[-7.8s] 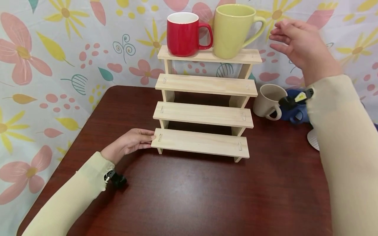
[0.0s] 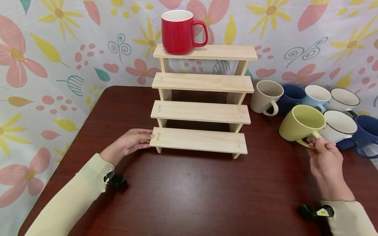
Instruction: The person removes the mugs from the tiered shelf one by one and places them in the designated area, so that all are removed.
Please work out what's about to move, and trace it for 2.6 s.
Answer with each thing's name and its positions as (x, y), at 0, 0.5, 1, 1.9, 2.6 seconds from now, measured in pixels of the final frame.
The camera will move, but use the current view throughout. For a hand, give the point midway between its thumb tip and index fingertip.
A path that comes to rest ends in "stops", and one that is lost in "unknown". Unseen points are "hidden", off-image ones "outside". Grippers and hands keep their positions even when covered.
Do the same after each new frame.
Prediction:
yellow-green mug: (301, 124) (295, 125) (290, 125) stops

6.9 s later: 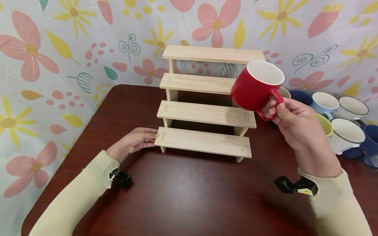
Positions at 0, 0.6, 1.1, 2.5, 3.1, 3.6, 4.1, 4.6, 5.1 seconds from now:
red mug with white interior: (256, 87) (281, 102) (284, 111) (274, 130) (275, 131) (276, 133) (275, 132) (275, 131) hidden
right hand: (279, 103) (301, 121) (301, 128) (288, 143) (288, 145) (289, 149) (289, 149) (289, 146) unknown

